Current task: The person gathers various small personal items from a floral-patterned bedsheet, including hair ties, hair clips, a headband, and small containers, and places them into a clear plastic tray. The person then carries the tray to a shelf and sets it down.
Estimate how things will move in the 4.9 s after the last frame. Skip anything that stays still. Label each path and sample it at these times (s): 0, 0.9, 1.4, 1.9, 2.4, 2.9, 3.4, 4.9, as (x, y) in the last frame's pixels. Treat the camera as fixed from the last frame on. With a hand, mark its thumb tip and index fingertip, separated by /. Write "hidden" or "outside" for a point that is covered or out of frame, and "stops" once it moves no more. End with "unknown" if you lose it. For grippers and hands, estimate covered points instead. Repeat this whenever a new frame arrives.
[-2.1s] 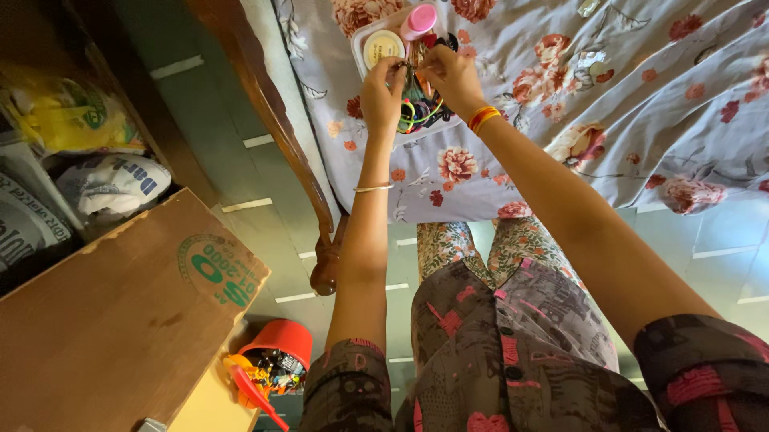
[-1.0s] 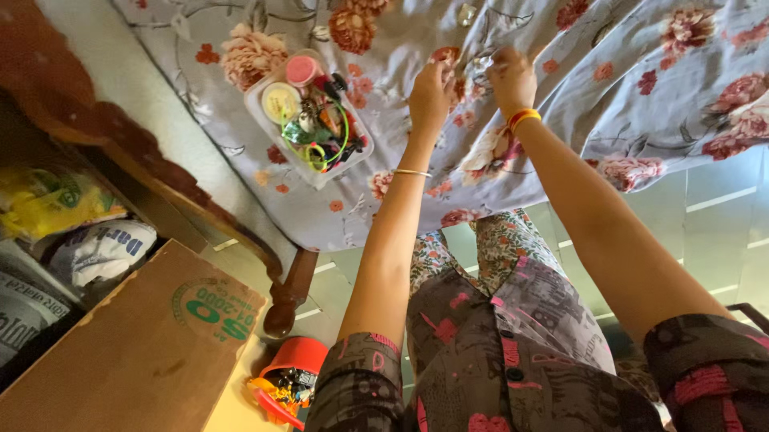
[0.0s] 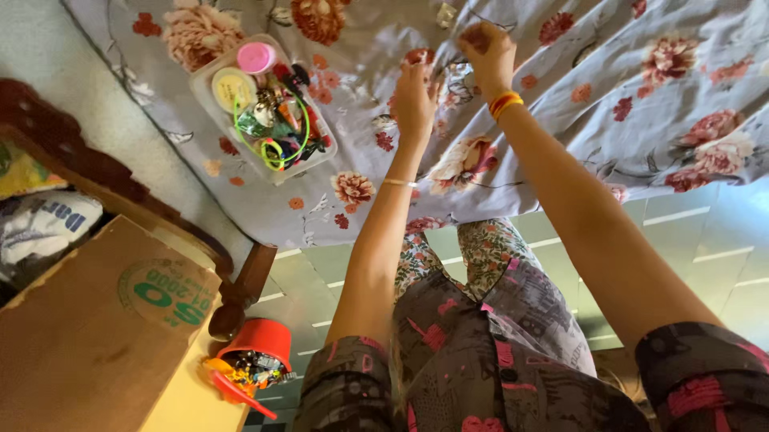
small white and red foil packet: (459, 72) (459, 72) (459, 72) (459, 72) (459, 72) (459, 72) (459, 72) (486, 81)
left hand: (438, 80)/(427, 67) (374, 97)/(365, 92) (455, 85)/(447, 73) (471, 73)/(462, 57) (440, 81)/(434, 70) (370, 67)/(366, 65) (370, 61)/(363, 57) (438, 64)/(439, 58)
right hand: (458, 41)/(463, 36) (406, 49)/(411, 47) (518, 47)/(531, 41) (489, 48)/(504, 36) (443, 73)/(450, 67) (383, 68)/(387, 62) (407, 58)/(410, 49) (466, 86)/(462, 85)

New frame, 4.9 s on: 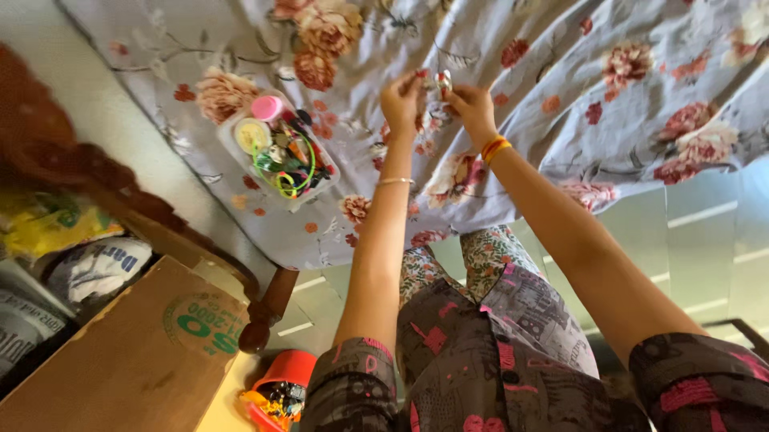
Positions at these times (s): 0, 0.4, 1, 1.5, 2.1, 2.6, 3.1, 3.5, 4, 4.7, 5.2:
clear plastic tray of accessories: (279, 149) (279, 149) (279, 149) (296, 174) (305, 145) (292, 127) (195, 152) (49, 261) outside outside outside
small white and red foil packet: (445, 82) (481, 154) (305, 421) (111, 392) (24, 313) outside outside outside hidden outside outside
left hand: (420, 75)/(421, 69) (425, 116)/(423, 109) (378, 171)/(380, 166) (303, 187)/(316, 191) (281, 165)/(291, 168) (272, 152)/(283, 152) (189, 197)/(202, 190) (86, 316)/(93, 306) outside outside outside
right hand: (448, 92)/(445, 91) (446, 115)/(446, 119) (394, 180)/(396, 174) (355, 178)/(360, 167) (364, 134)/(363, 111) (367, 132)/(356, 104) (292, 131)/(270, 97) (153, 195)/(116, 166) (31, 323)/outside outside outside

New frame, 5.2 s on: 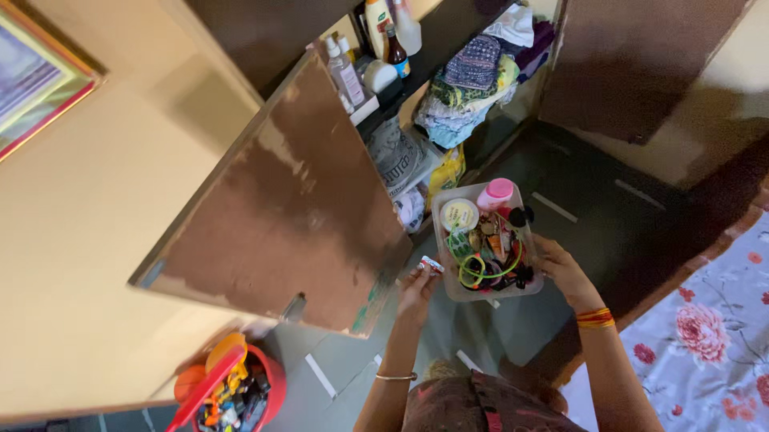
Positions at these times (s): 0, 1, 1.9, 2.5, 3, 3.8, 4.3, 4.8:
clear plastic tray of accessories: (485, 240) (509, 157) (534, 75) (525, 83) (522, 49) (514, 9) (487, 18) (487, 18)
small white and red foil packet: (431, 264) (457, 172) (492, 95) (505, 95) (525, 75) (513, 34) (519, 43) (545, 151)
left hand: (425, 270)/(430, 270) (449, 175)/(455, 172) (487, 100)/(486, 101) (502, 97)/(504, 96) (525, 81)/(525, 80) (512, 37)/(513, 37) (517, 46)/(519, 47) (547, 151)/(542, 151)
right hand: (534, 262)/(531, 240) (556, 165)/(547, 149) (594, 61)/(584, 52) (578, 43)/(568, 32) (597, 10)/(587, 11) outside (562, 2)/(546, 8) (554, 136)/(541, 143)

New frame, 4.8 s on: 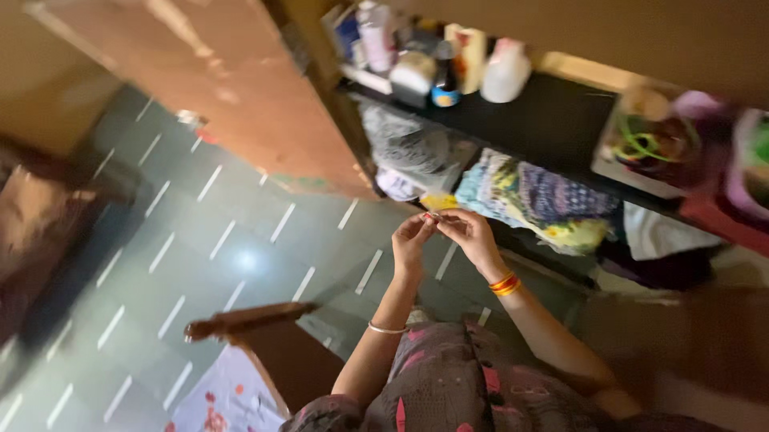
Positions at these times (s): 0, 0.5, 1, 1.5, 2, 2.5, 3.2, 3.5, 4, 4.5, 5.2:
small white and red foil packet: (430, 216) (291, 223) (226, 227) (180, 238) (161, 220) (151, 207) (152, 218) (162, 222) (173, 218) (167, 214) (134, 231)
small dark blue hair clip: hidden hidden hidden hidden outside outside outside outside outside (191, 189) (140, 224)
left hand: (430, 218)/(433, 215) (292, 223)/(294, 220) (223, 230)/(226, 229) (180, 242)/(185, 240) (161, 222)/(165, 221) (146, 210)/(151, 209) (149, 220)/(154, 220) (158, 224)/(163, 224) (168, 221)/(174, 221) (162, 218)/(168, 218) (132, 229)/(136, 229)
right hand: (442, 223)/(439, 213) (294, 218)/(295, 218) (229, 224)/(231, 224) (183, 235)/(186, 236) (163, 216)/(166, 218) (161, 204)/(162, 206) (162, 208)/(163, 208) (180, 206)/(182, 203) (201, 200)/(195, 196) (192, 187)/(192, 187) (148, 223)/(157, 230)

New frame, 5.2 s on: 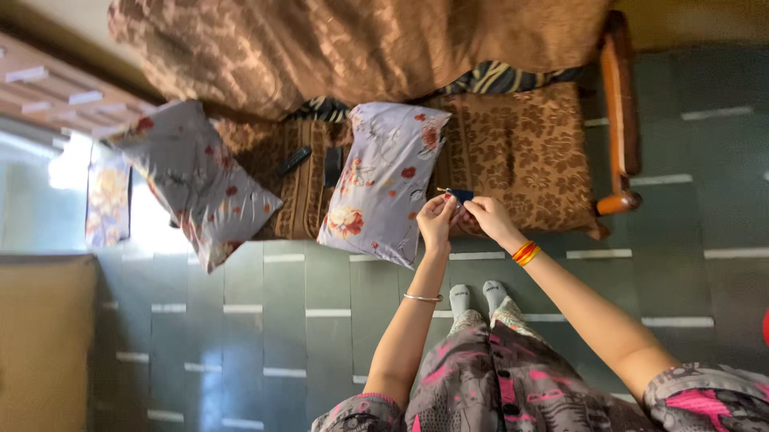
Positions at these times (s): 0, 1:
small dark blue hair clip: (459, 194) (534, 88)
left hand: (450, 198)/(450, 196) (528, 98)/(523, 98)
right hand: (466, 201)/(466, 215) (551, 104)/(548, 95)

